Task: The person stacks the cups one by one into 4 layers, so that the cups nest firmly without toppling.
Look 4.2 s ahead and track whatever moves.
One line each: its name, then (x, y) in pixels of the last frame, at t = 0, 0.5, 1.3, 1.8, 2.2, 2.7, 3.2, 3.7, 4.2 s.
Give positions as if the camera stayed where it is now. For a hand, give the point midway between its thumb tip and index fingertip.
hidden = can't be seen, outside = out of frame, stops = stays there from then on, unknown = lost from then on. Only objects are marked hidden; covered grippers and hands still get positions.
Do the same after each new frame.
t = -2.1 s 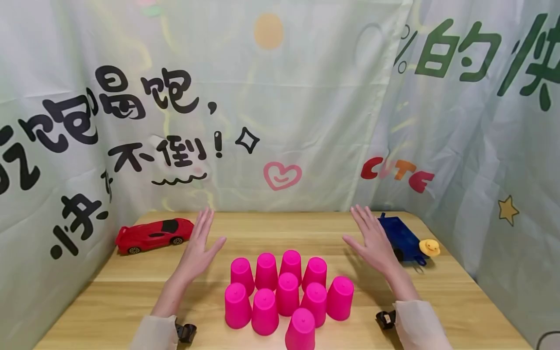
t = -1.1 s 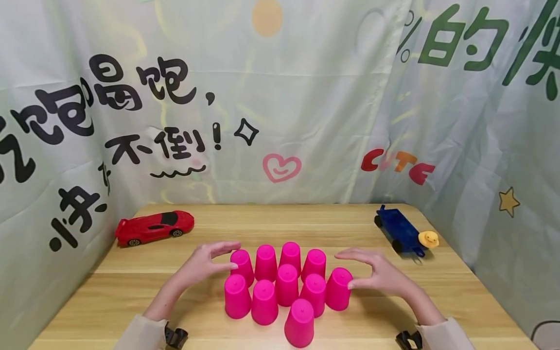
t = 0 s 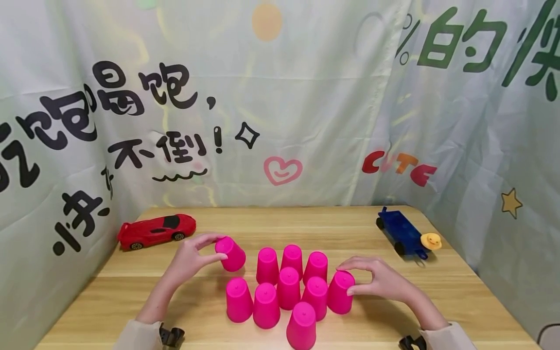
pink plastic cup: (230, 254) (243, 225) (262, 220) stops
pink plastic cup: (341, 292) (341, 292) (341, 292) (341, 292) (341, 292) (342, 291) (351, 254) (328, 222) (300, 216)
left hand: (230, 248) (241, 222) (264, 215) (266, 216) (269, 213) (266, 211) (241, 214) (239, 260) (243, 284)
right hand: (347, 283) (348, 284) (348, 283) (347, 284) (347, 284) (350, 283) (366, 251) (343, 222) (311, 211)

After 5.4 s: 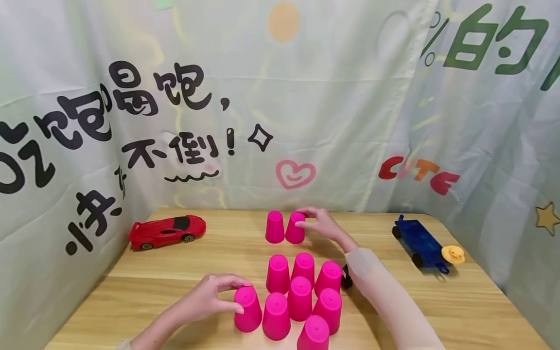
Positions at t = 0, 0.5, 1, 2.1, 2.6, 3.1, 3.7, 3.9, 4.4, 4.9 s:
pink plastic cup: (248, 308) (247, 309) (233, 285) (311, 209) (321, 221) (320, 229) (317, 229) stops
pink plastic cup: (329, 276) (329, 276) (329, 276) (329, 276) (329, 276) (329, 276) (329, 276) (329, 276) (341, 281) (356, 238)
left hand: (252, 300) (253, 300) (234, 279) (315, 202) (331, 216) (333, 225) (326, 224) (326, 223) (322, 212) (274, 223)
right hand: (300, 220) (301, 217) (331, 218) (340, 276) (341, 278) (341, 278) (341, 277) (341, 278) (346, 276) (371, 240)

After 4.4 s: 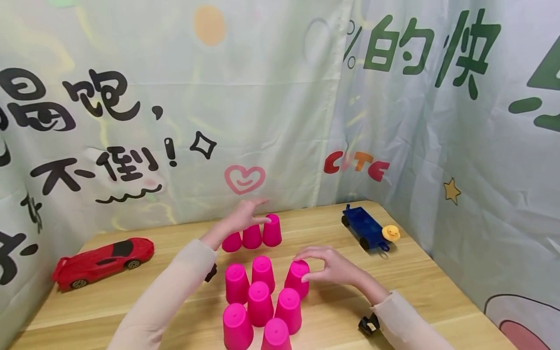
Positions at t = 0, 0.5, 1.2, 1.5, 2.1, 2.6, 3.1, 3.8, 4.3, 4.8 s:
pink plastic cup: (297, 278) (308, 234) (291, 228) stops
pink plastic cup: (238, 327) (238, 327) (238, 327) (238, 327) (234, 329) (203, 247) (224, 207) (236, 210) stops
pink plastic cup: (289, 309) (289, 309) (289, 309) (289, 309) (289, 309) (289, 309) (289, 309) (289, 309) (288, 310) (300, 274)
left hand: (275, 212) (224, 232) (237, 312) (242, 315) (237, 318) (196, 246) (224, 200) (238, 200) (240, 199) (209, 206)
right hand: (301, 272) (321, 233) (298, 219) (296, 219) (297, 216) (305, 226) (295, 291) (293, 301) (293, 300) (313, 269)

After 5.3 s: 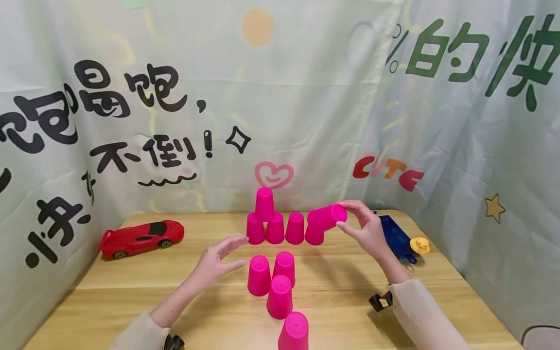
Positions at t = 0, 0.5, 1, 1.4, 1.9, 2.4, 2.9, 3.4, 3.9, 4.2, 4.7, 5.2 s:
pink plastic cup: (327, 218) (312, 204) stops
pink plastic cup: (259, 275) (259, 275) (259, 275) (259, 275) (259, 275) (254, 265) (251, 229) (280, 201) (288, 201) (290, 205) stops
left hand: (251, 250) (265, 264) (266, 266) (266, 266) (266, 267) (258, 255) (251, 220) (282, 192) (296, 193) (302, 198) (304, 201) (298, 199)
right hand: (344, 215) (323, 195) (317, 195) (315, 193) (317, 192) (330, 201) (315, 257) (301, 323) (300, 329) stops

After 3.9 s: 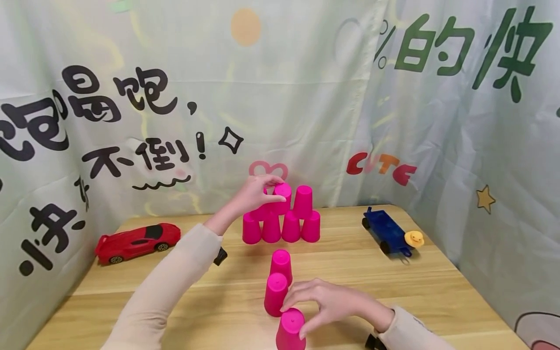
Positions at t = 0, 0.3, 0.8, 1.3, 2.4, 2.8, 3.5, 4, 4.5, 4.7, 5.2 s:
pink plastic cup: (291, 331) (291, 331) (291, 331) (291, 331) (291, 329) (298, 327) (333, 245) (324, 196) (305, 174) (301, 175) (296, 175)
left hand: (289, 192) (295, 196) (297, 199) (292, 197) (289, 194) (282, 179) (263, 232) (280, 280) (283, 284) stops
right hand: (295, 326) (295, 326) (296, 326) (296, 326) (295, 326) (303, 323) (352, 242) (341, 192) (319, 166) (314, 165) (304, 163)

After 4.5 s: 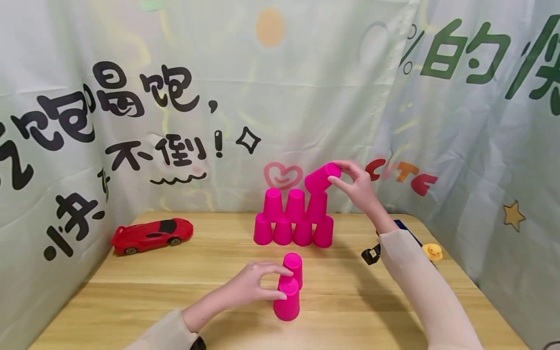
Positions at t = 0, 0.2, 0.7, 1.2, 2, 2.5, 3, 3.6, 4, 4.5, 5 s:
pink plastic cup: (322, 178) (318, 178) (313, 179) stops
pink plastic cup: (286, 298) (286, 298) (286, 298) (286, 298) (280, 302) (261, 235) (268, 182) (281, 179) stops
left hand: (295, 289) (295, 289) (294, 290) (292, 290) (287, 290) (263, 227) (269, 173) (285, 168) (288, 168) (288, 167) (283, 169)
right hand: (336, 171) (331, 169) (321, 167) (316, 166) (329, 164) (318, 213) (299, 252) (295, 266) stops

